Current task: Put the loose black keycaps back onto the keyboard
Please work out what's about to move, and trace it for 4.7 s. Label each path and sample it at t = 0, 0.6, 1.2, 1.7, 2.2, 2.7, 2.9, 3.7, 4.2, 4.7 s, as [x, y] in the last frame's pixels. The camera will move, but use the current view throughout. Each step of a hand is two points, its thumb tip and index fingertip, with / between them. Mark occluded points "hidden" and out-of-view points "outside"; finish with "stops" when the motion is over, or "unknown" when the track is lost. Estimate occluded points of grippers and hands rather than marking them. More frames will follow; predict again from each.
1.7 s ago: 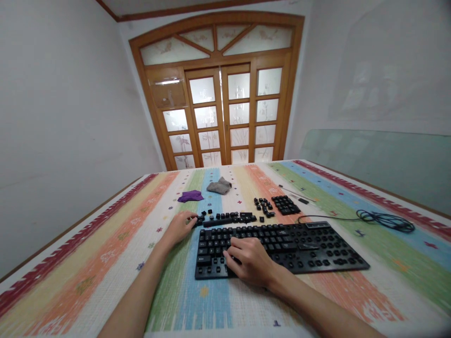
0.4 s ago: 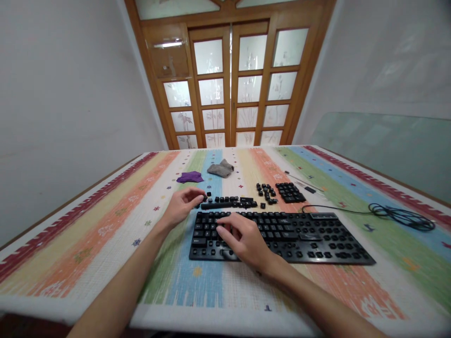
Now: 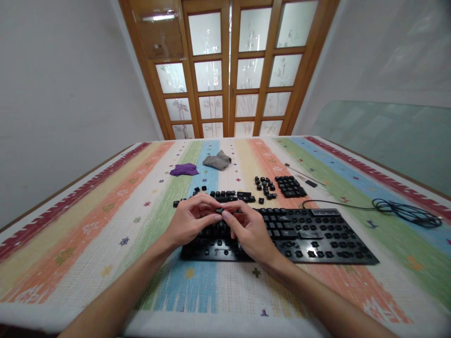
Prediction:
black keycap: [219, 211] [223, 212] [225, 212] [225, 211] [225, 211] [225, 211] [224, 210] [210, 226] [208, 238] [209, 240]
left hand: [222, 216]/[220, 209] [223, 219]/[221, 205] [224, 218]/[219, 197] [224, 216]/[218, 195] [222, 217]/[218, 195] [223, 217]/[218, 194] [223, 217]/[218, 194] [207, 228]/[209, 225] [201, 240]/[206, 247] [202, 241]/[207, 246]
right hand: [223, 214]/[221, 211] [226, 218]/[228, 216] [227, 218]/[232, 208] [230, 217]/[233, 208] [229, 219]/[234, 208] [228, 220]/[234, 209] [229, 219]/[234, 210] [218, 226]/[214, 223] [214, 238]/[210, 241] [216, 236]/[212, 239]

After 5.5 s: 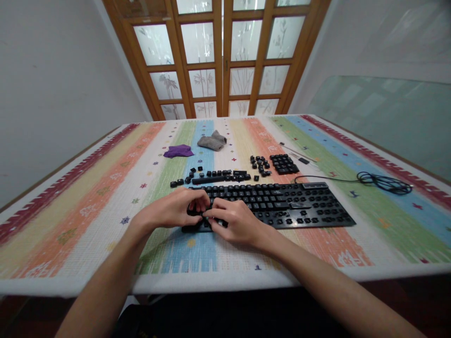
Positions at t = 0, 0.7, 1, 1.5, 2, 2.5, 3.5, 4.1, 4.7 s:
black keycap: [192, 175] [192, 175] [192, 175] [192, 175] [192, 175] [190, 168] [219, 201] [217, 203] [217, 206]
left hand: [199, 216]/[207, 213] [199, 217]/[205, 215] [204, 217]/[202, 217] [204, 214]/[199, 217] [191, 170]/[185, 172] [196, 167]/[189, 169] [221, 204]/[221, 206] [219, 209]/[218, 210] [217, 212]/[219, 211]
right hand: [212, 220]/[204, 219] [209, 217]/[202, 217] [210, 219]/[205, 220] [207, 224]/[214, 228] [212, 213]/[219, 221] [220, 204]/[224, 214] [222, 207]/[215, 194] [219, 209]/[212, 197] [220, 211]/[215, 197]

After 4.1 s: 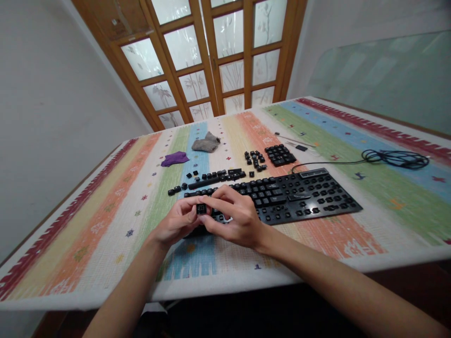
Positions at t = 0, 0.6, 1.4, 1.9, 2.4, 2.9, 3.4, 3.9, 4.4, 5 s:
black keycap: [202, 208] [201, 211] [204, 210] [205, 213] [204, 215] [203, 216] [201, 214] [202, 210] [201, 209] [191, 207]
left hand: [202, 214]/[206, 214] [201, 218]/[207, 216] [206, 218]/[210, 215] [210, 225]/[213, 215] [206, 224]/[208, 220] [202, 217]/[204, 220] [203, 220]/[208, 219] [200, 211]/[202, 216] [204, 206]/[200, 213] [189, 207]/[193, 207]
right hand: [204, 214]/[197, 203] [205, 216]/[199, 203] [208, 217]/[201, 203] [207, 221]/[201, 204] [208, 220]/[201, 205] [206, 219]/[199, 206] [204, 220]/[199, 206] [206, 217]/[199, 201] [206, 214]/[198, 206] [210, 218]/[205, 218]

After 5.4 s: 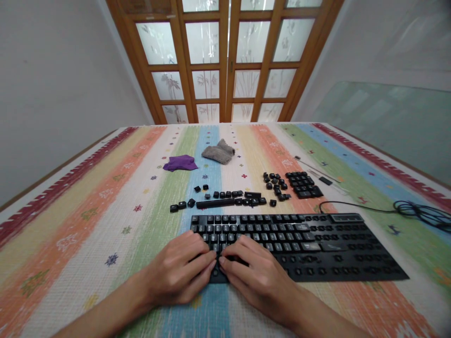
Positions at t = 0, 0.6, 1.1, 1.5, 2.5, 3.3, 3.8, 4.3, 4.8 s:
black keycap: [197, 189] [197, 189] [197, 189] [197, 189] [196, 188] [205, 212] [229, 252] [224, 260] [225, 268]
left hand: [210, 261]/[218, 260] [216, 263]/[225, 260] [216, 264]/[224, 261] [218, 268]/[220, 270] [222, 270]/[222, 265] [201, 236]/[200, 226] [223, 265]/[218, 249] [223, 269]/[224, 257] [224, 275]/[229, 266]
right hand: [227, 265]/[221, 270] [228, 265]/[224, 270] [231, 262]/[222, 261] [230, 269]/[224, 271] [200, 190]/[194, 189] [204, 214]/[195, 207] [233, 251]/[226, 247] [228, 260]/[225, 253] [227, 258]/[224, 261]

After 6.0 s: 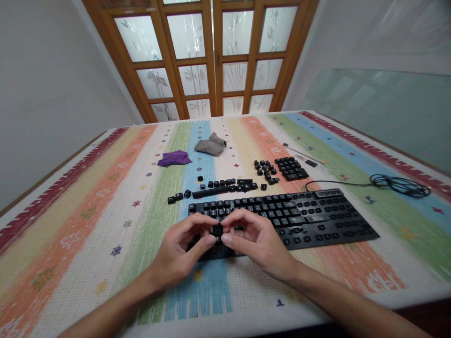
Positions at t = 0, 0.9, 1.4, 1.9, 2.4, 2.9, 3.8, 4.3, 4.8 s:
black keycap: [218, 230] [218, 231] [217, 232] [218, 233] [218, 233] [219, 232] [229, 230] [231, 236] [231, 240]
left hand: [213, 237]/[217, 226] [215, 238]/[217, 228] [214, 239]/[216, 228] [214, 238]/[219, 228] [214, 239]/[218, 228] [216, 239]/[219, 228] [223, 245]/[227, 227] [227, 242]/[233, 241] [224, 244]/[233, 248]
right hand: [222, 242]/[224, 228] [223, 239]/[222, 230] [222, 241]/[221, 231] [223, 241]/[223, 231] [224, 240]/[223, 232] [224, 236]/[221, 231] [229, 230]/[227, 231] [233, 238]/[229, 239] [234, 240]/[230, 242]

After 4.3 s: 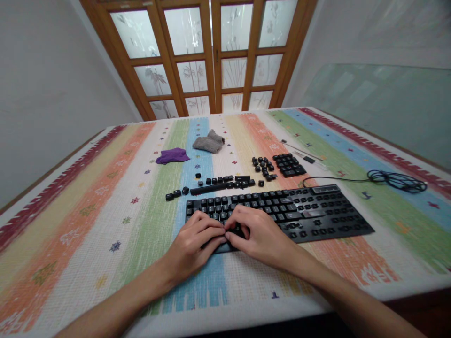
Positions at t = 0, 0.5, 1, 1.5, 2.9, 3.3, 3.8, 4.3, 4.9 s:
black keycap: [198, 176] [198, 176] [198, 176] [198, 176] [190, 171] [201, 238] [210, 238] stops
left hand: [223, 237]/[229, 236] [220, 239]/[229, 243] [222, 239]/[225, 241] [223, 240]/[226, 241] [205, 226]/[204, 211] [213, 236]/[209, 225] [215, 242]/[215, 236] [217, 245]/[214, 239] [216, 244]/[213, 235]
right hand: [230, 233]/[226, 234] [231, 236]/[226, 238] [228, 233]/[225, 236] [228, 231]/[226, 236] [190, 176]/[192, 178] [210, 234]/[210, 231] [219, 239]/[207, 236] stops

